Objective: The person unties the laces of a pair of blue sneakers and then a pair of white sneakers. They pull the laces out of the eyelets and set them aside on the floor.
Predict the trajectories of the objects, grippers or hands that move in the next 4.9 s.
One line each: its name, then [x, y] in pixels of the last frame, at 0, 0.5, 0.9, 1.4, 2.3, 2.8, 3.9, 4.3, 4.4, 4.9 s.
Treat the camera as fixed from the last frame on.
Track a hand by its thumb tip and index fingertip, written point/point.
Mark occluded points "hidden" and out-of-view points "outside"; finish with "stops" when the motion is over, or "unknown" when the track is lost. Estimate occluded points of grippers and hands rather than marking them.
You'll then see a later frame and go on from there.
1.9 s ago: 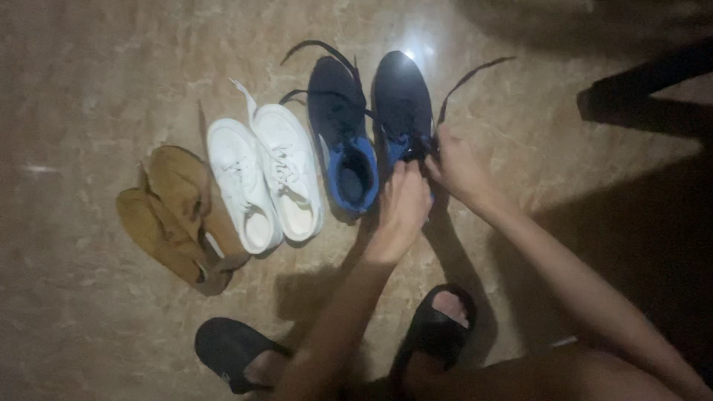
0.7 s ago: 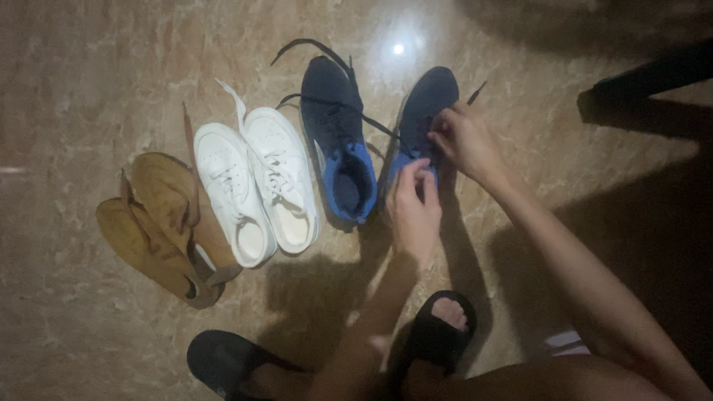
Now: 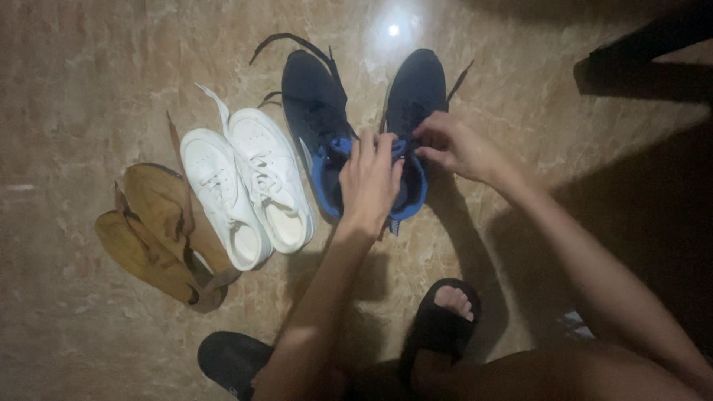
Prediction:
navy and blue sneaker: [410, 131] [407, 134] [411, 135] [386, 125] [382, 119] [385, 119] [383, 125] stops
black shoelace: [416, 136] [420, 141] [415, 128] [418, 114] [389, 120] [433, 108] [394, 142] [396, 134] [392, 131] [394, 128]
left hand: [400, 162]/[392, 140] [398, 159]/[386, 138] [403, 160]/[391, 140] [383, 150]/[381, 124] [384, 138]/[377, 115] [383, 141]/[381, 113] [405, 147]/[392, 143] [392, 144]/[387, 142] [387, 118]/[392, 125] [383, 138]/[386, 137]
right hand: [419, 153]/[417, 138] [422, 162]/[437, 159] [417, 133]/[419, 132] [428, 115]/[425, 116] [401, 136]/[400, 117] [457, 104]/[454, 101] [403, 144]/[410, 129] [405, 141]/[409, 127] [405, 142]/[409, 128] [405, 142]/[405, 123]

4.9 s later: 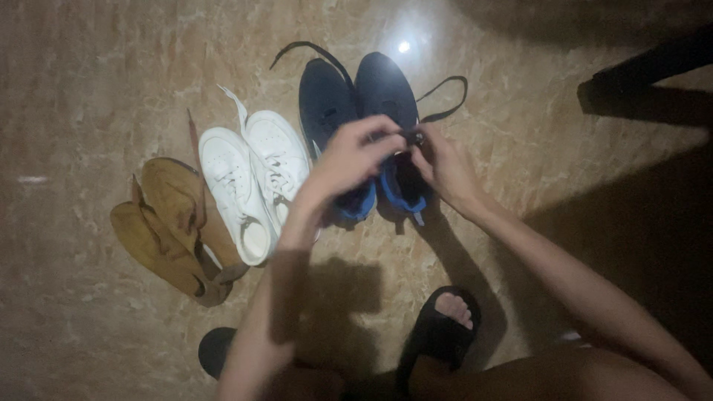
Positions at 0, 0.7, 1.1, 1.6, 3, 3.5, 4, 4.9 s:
black shoelace: [405, 135] [412, 129] [384, 123] [394, 129] [417, 118] [424, 117] [401, 117] [424, 109]
left hand: [393, 144]/[396, 143] [396, 143]/[395, 134] [273, 96]/[270, 91] [394, 158]/[376, 125] [386, 147]/[376, 137] [387, 144]/[376, 132] [388, 147]/[379, 132] [388, 144]/[387, 128]
right hand: [415, 149]/[416, 131] [413, 148]/[419, 138] [413, 144]/[418, 136] [397, 147]/[395, 128] [428, 122]/[421, 107] [437, 95]/[440, 92] [400, 131]/[405, 125] [408, 152]/[413, 129]

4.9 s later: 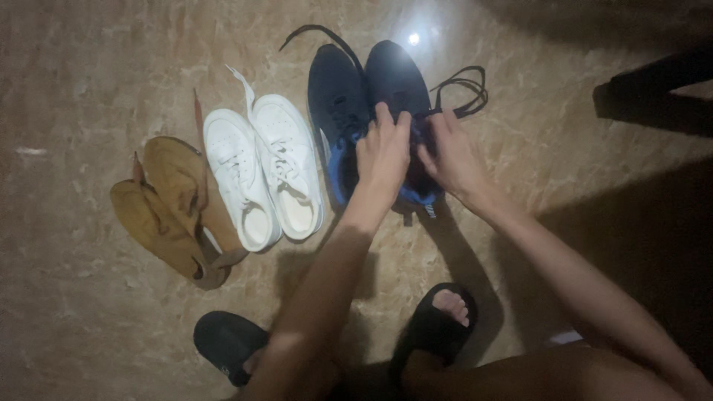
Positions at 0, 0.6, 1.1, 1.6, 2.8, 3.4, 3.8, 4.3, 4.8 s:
navy and blue sneaker: [404, 123] [409, 125] [407, 126] [408, 125] [421, 117] [421, 118] [421, 117] [421, 120] [431, 122]
black shoelace: [440, 104] [440, 111] [472, 88] [477, 117] [400, 114] [397, 111] [393, 108] [424, 103] [457, 95]
left hand: [401, 137]/[401, 121] [407, 131]/[405, 126] [405, 130]/[400, 128] [409, 139]/[403, 127] [384, 103]/[385, 126] [337, 87]/[341, 112] [340, 102]/[326, 110] [423, 147]/[405, 110] [420, 140]/[405, 117]
right hand: [421, 146]/[428, 123] [437, 125]/[439, 110] [521, 67]/[500, 48] [420, 146]/[430, 121] [446, 131]/[442, 110] [445, 131]/[443, 112] [437, 129]/[445, 103] [428, 115]/[431, 110] [467, 76]/[466, 85]

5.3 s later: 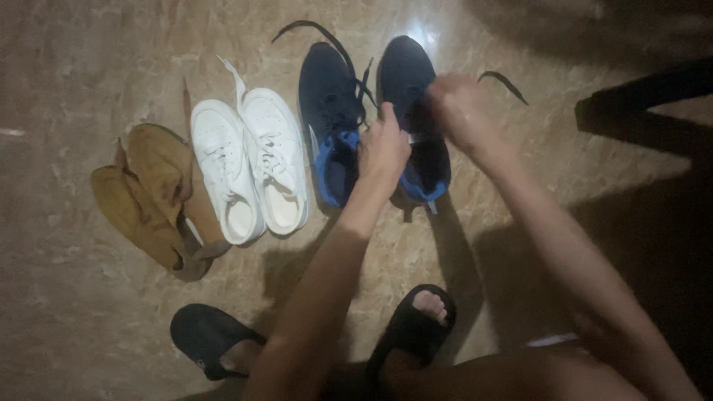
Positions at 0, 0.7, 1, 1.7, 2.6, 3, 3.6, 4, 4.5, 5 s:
black shoelace: [428, 98] [443, 100] [407, 102] [448, 90] [477, 80] [443, 91] [439, 95] [443, 95] [436, 94] [434, 90]
left hand: [398, 133]/[385, 108] [401, 131]/[386, 110] [404, 133]/[387, 114] [404, 131]/[386, 114] [404, 128]/[406, 105] [417, 104]/[405, 104] [371, 124]/[373, 122] [375, 134]/[382, 137] [387, 114]/[384, 104] [400, 101]/[396, 100]
right hand: [436, 109]/[434, 103] [444, 84]/[449, 83] [413, 117]/[416, 102] [467, 91]/[473, 73] [424, 137]/[434, 108] [434, 132]/[440, 115] [441, 129]/[440, 114] [442, 132]/[438, 115] [433, 133]/[437, 116] [438, 127]/[436, 112]

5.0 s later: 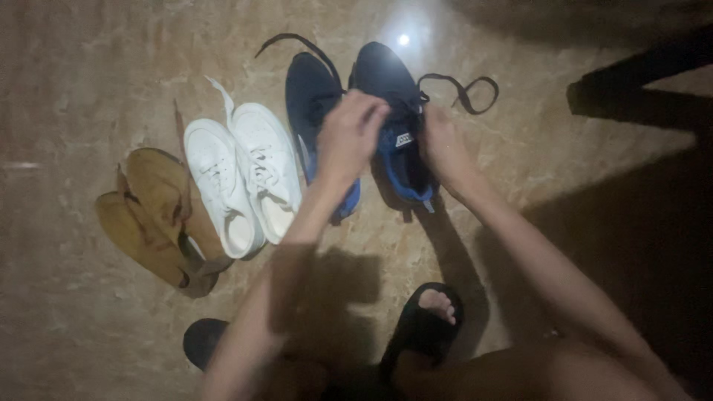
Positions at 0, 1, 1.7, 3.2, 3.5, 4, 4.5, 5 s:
black shoelace: [419, 94] [423, 83] [427, 84] [425, 91] [465, 75] [451, 78] [441, 88] [436, 84]
left hand: [385, 107]/[382, 106] [380, 132]/[366, 105] [384, 131]/[371, 112] [383, 130]/[372, 113] [382, 136]/[382, 91] [402, 123]/[389, 108] [397, 121]/[396, 121] [356, 133]/[369, 143]
right hand: [430, 127]/[427, 112] [399, 108]/[403, 100] [404, 113]/[405, 106] [431, 78]/[433, 77] [511, 1]/[513, 7] [416, 134]/[419, 114] [420, 124]/[428, 116] [413, 130]/[399, 110]

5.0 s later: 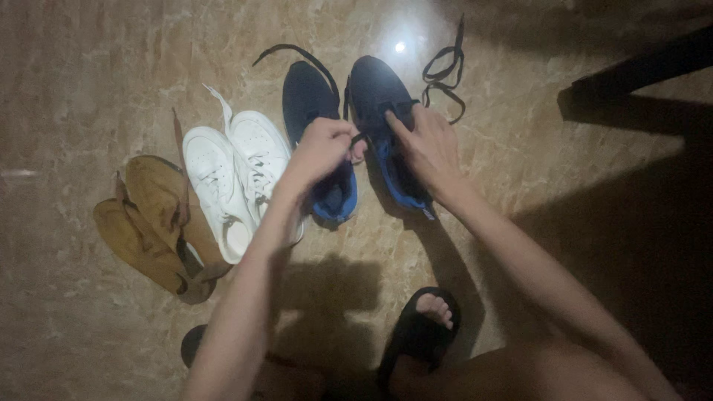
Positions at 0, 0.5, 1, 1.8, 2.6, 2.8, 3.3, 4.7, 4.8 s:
black shoelace: [429, 89] [426, 85] [417, 89] [424, 87] [419, 88] [435, 91] [486, 80] [481, 80] [458, 78]
left hand: [350, 139]/[364, 147] [387, 140]/[384, 128] [316, 107]/[336, 131] [397, 137]/[373, 111] [371, 137]/[360, 118] [366, 138]/[361, 118] [365, 140]/[360, 116] [367, 138]/[369, 103] [366, 135]/[369, 101]
right hand: [407, 135]/[393, 115] [360, 126]/[368, 127] [412, 128]/[418, 124] [398, 125]/[395, 102] [423, 107]/[421, 102] [450, 96]/[447, 91] [592, 53]/[601, 40] [433, 106]/[429, 98] [459, 86]/[452, 80]

